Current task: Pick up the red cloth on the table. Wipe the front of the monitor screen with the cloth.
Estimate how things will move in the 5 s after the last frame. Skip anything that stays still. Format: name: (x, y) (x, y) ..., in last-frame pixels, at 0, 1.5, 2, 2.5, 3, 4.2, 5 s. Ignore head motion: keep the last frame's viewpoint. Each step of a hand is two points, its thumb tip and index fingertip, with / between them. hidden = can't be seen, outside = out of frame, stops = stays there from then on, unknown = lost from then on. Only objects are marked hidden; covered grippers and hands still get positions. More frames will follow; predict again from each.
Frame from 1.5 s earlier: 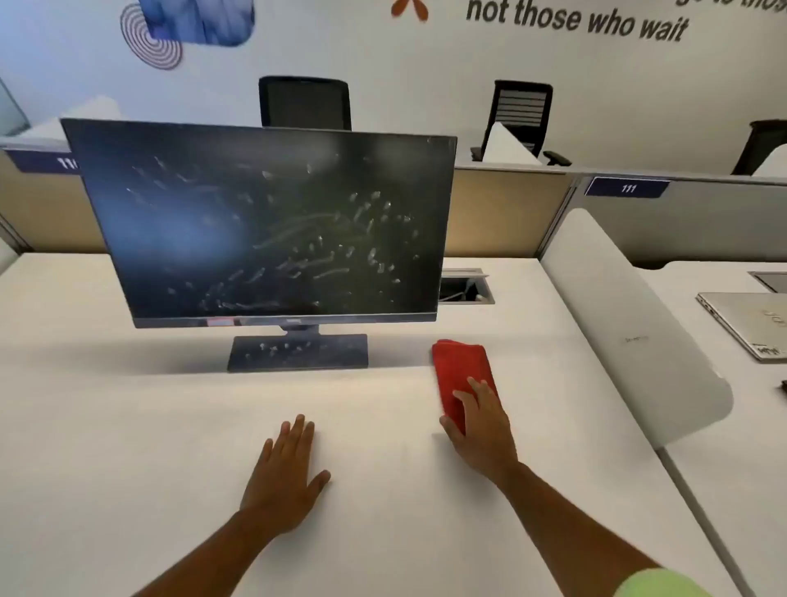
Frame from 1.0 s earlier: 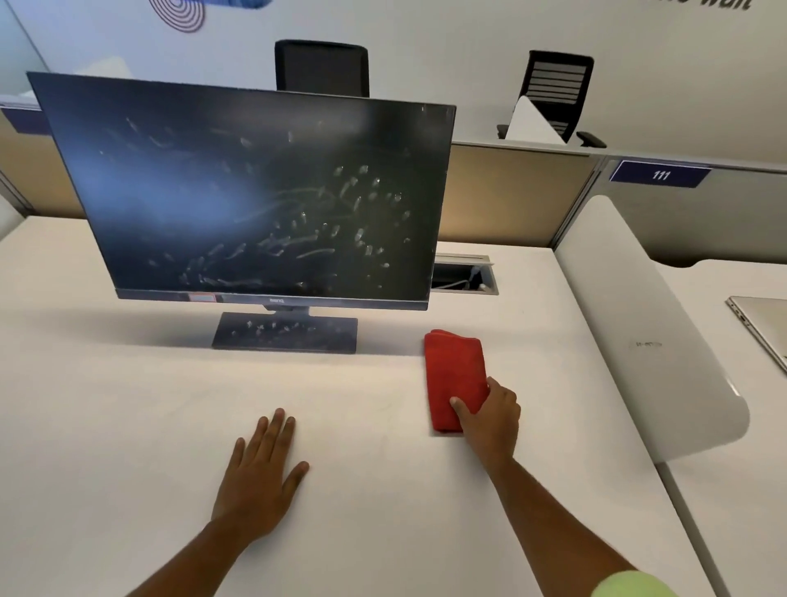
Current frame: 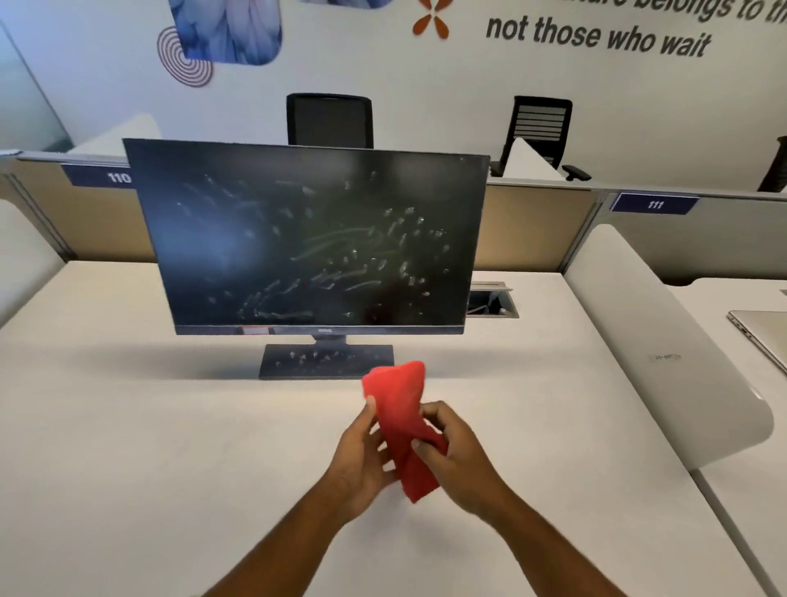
red cloth: (403, 426) (359, 438) (361, 431) (470, 262) (488, 169) (441, 221) (462, 187)
left hand: (376, 401)/(399, 411) (343, 390)/(343, 379) (352, 369)/(346, 357) (311, 192)/(300, 167) (328, 177)/(311, 133) (340, 196)/(315, 136) (343, 191)/(317, 135)
right hand: (422, 447)/(410, 421) (361, 414)/(366, 406) (371, 402)/(366, 390) (482, 242)/(492, 225) (485, 182)/(505, 162) (433, 241)/(426, 202) (462, 217)/(467, 172)

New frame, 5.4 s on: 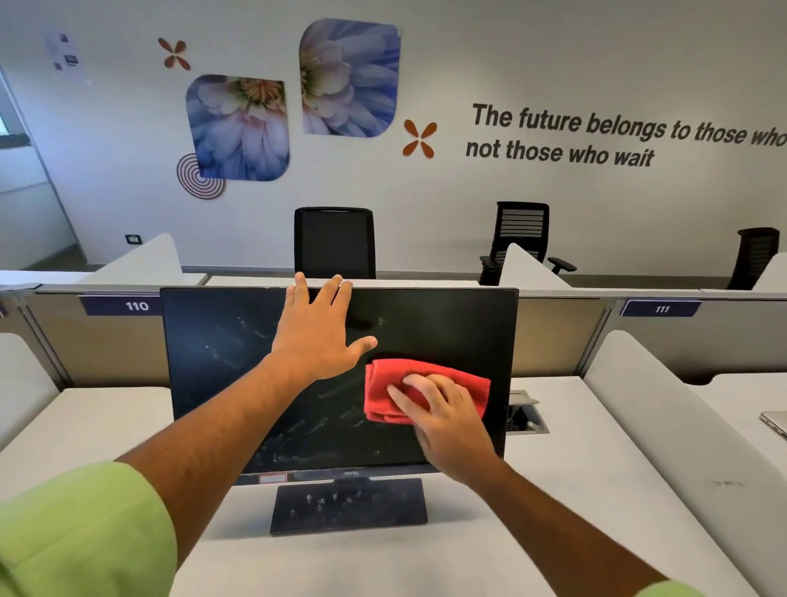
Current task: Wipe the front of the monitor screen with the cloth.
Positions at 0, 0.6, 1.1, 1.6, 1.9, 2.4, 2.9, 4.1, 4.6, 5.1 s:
red cloth: (425, 390) (418, 355) (404, 352) (472, 367) (491, 316) (481, 335) (477, 424) (471, 418) (442, 439) (465, 440)
right hand: (411, 419)/(396, 387) (410, 372)/(388, 347) (390, 368)/(371, 344) (443, 402)/(440, 368) (450, 346)/(467, 304) (444, 373)/(453, 331) (439, 471)/(449, 425) (442, 432)/(467, 406) (408, 464)/(437, 429) (430, 456)/(466, 432)

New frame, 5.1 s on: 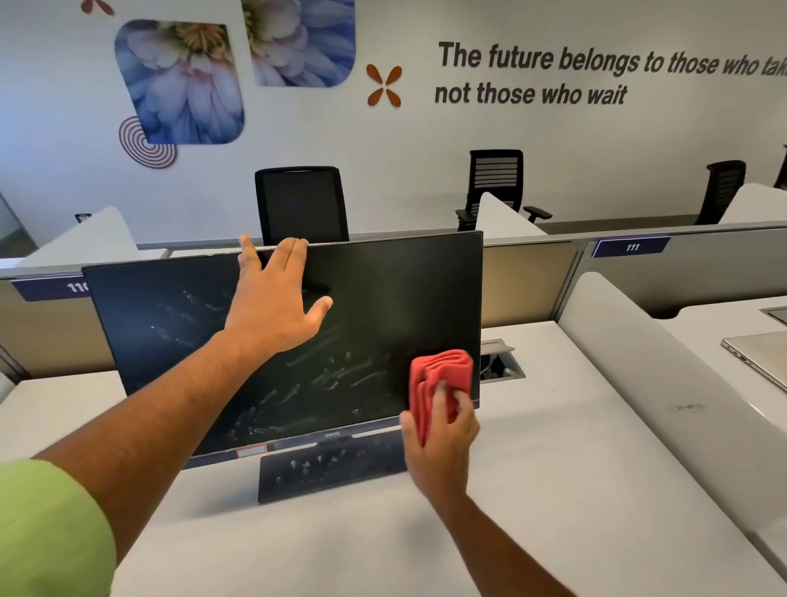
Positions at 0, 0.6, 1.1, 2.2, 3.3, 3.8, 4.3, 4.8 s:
red cloth: (440, 391) (429, 392) (459, 379) (380, 412) (350, 422) (342, 423) (340, 284) (328, 335)
left hand: (330, 292)/(302, 237) (333, 290)/(302, 233) (334, 293)/(299, 234) (322, 293)/(303, 237) (320, 289)/(303, 236) (314, 287)/(302, 236) (224, 288)/(208, 246) (218, 281)/(210, 245)
right hand: (406, 410)/(441, 384) (393, 407)/(430, 383) (424, 378)/(456, 370) (365, 459)/(362, 412) (326, 468)/(326, 420) (307, 474)/(322, 418) (309, 313)/(343, 271) (319, 373)/(336, 324)

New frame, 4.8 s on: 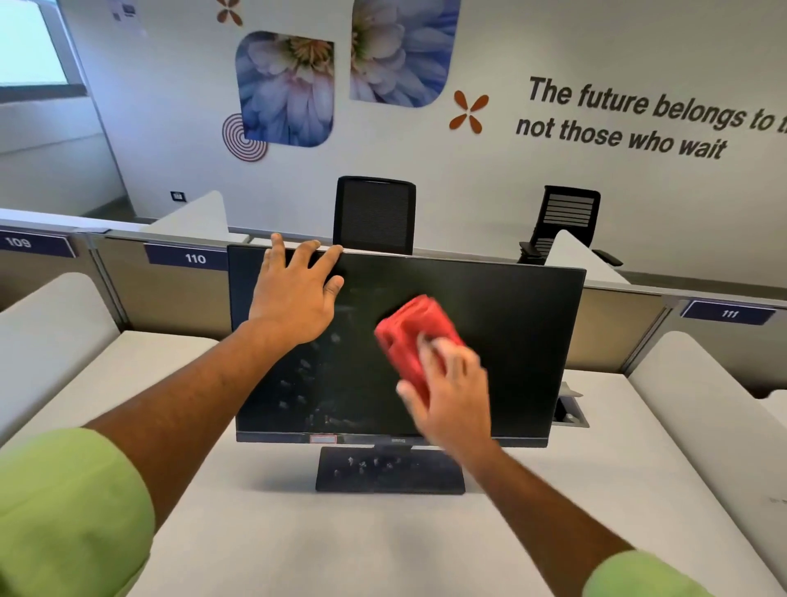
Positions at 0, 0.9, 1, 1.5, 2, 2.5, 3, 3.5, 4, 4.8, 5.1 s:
red cloth: (419, 345) (441, 277) (419, 285) (374, 344) (344, 420) (365, 333) (407, 393) (353, 434) (417, 439) (383, 444) (479, 440)
left hand: (338, 276)/(334, 243) (337, 277)/(336, 241) (334, 279)/(332, 241) (332, 279)/(333, 241) (316, 295)/(331, 238) (316, 299)/(331, 241) (312, 299)/(333, 240) (311, 299)/(333, 240) (316, 299)/(333, 243) (317, 303)/(336, 243) (312, 305)/(335, 242)
right hand: (406, 380)/(428, 336) (403, 296)/(447, 269) (383, 309)/(421, 274) (360, 381)/(368, 330) (335, 466)/(321, 416) (340, 367)/(348, 326) (399, 423)/(415, 392) (313, 482)/(325, 431) (377, 478)/(393, 438) (381, 490)/(369, 440) (471, 479)/(474, 438)

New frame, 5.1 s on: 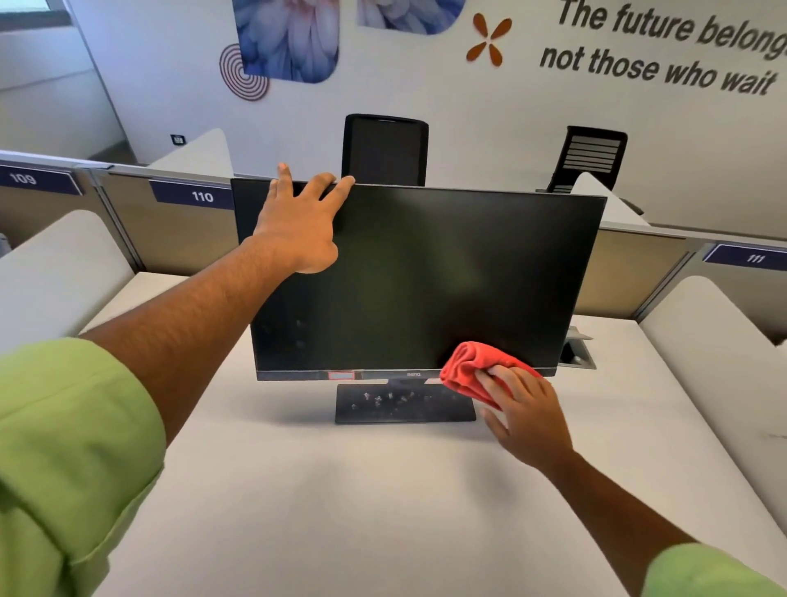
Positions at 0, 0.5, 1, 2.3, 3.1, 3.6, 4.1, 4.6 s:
red cloth: (489, 375) (393, 377) (354, 378) (351, 388) (340, 329) (334, 214) (333, 224) (370, 207)
left hand: (325, 237)/(347, 170) (323, 245)/(345, 176) (321, 249)/(344, 179) (323, 250)/(343, 181) (254, 213)/(276, 155) (230, 244)/(232, 173) (218, 244)/(232, 167) (223, 244)/(235, 169)
right hand: (480, 410)/(484, 374) (370, 414)/(374, 375) (349, 412)/(342, 376) (333, 440)/(329, 396) (340, 360)/(332, 317) (298, 258)/(311, 200) (306, 261)/(315, 208) (340, 230)/(381, 186)

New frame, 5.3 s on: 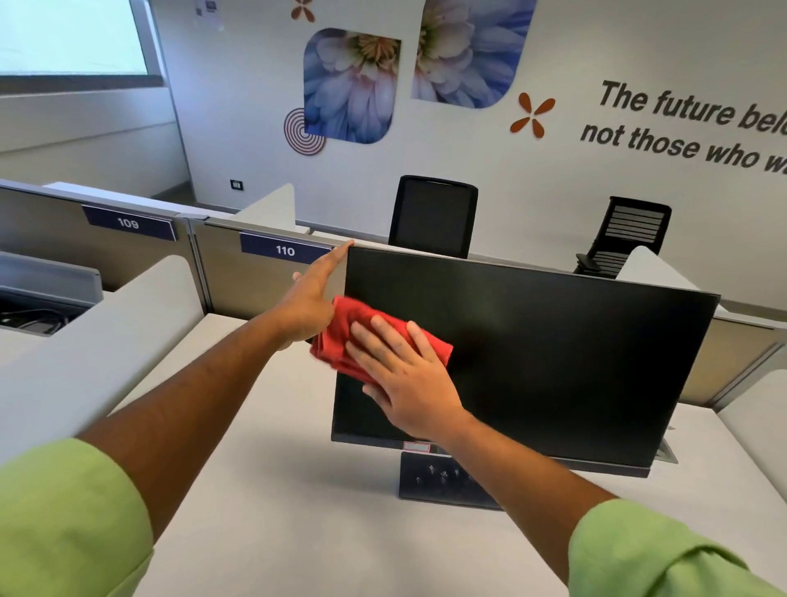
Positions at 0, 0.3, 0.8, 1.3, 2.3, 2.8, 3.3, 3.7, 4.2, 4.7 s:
red cloth: (378, 345) (373, 409) (365, 393) (408, 441) (435, 457) (381, 450) (347, 440) (382, 461) (456, 483) (510, 497)
left hand: (335, 309)/(352, 240) (323, 310)/(349, 244) (319, 314)/(347, 240) (339, 297)/(360, 233) (345, 309)/(360, 236) (353, 308)/(359, 241) (351, 311)/(359, 243) (350, 312)/(357, 243) (348, 315)/(359, 244) (366, 373)/(355, 298)
right hand: (365, 384)/(354, 338) (381, 442)/(351, 403) (372, 423)/(342, 387) (424, 479)/(387, 437) (456, 501)/(426, 451) (390, 489)/(373, 443) (371, 474)/(359, 422) (399, 494)/(396, 441) (470, 509)/(473, 464) (504, 492)/(509, 448)

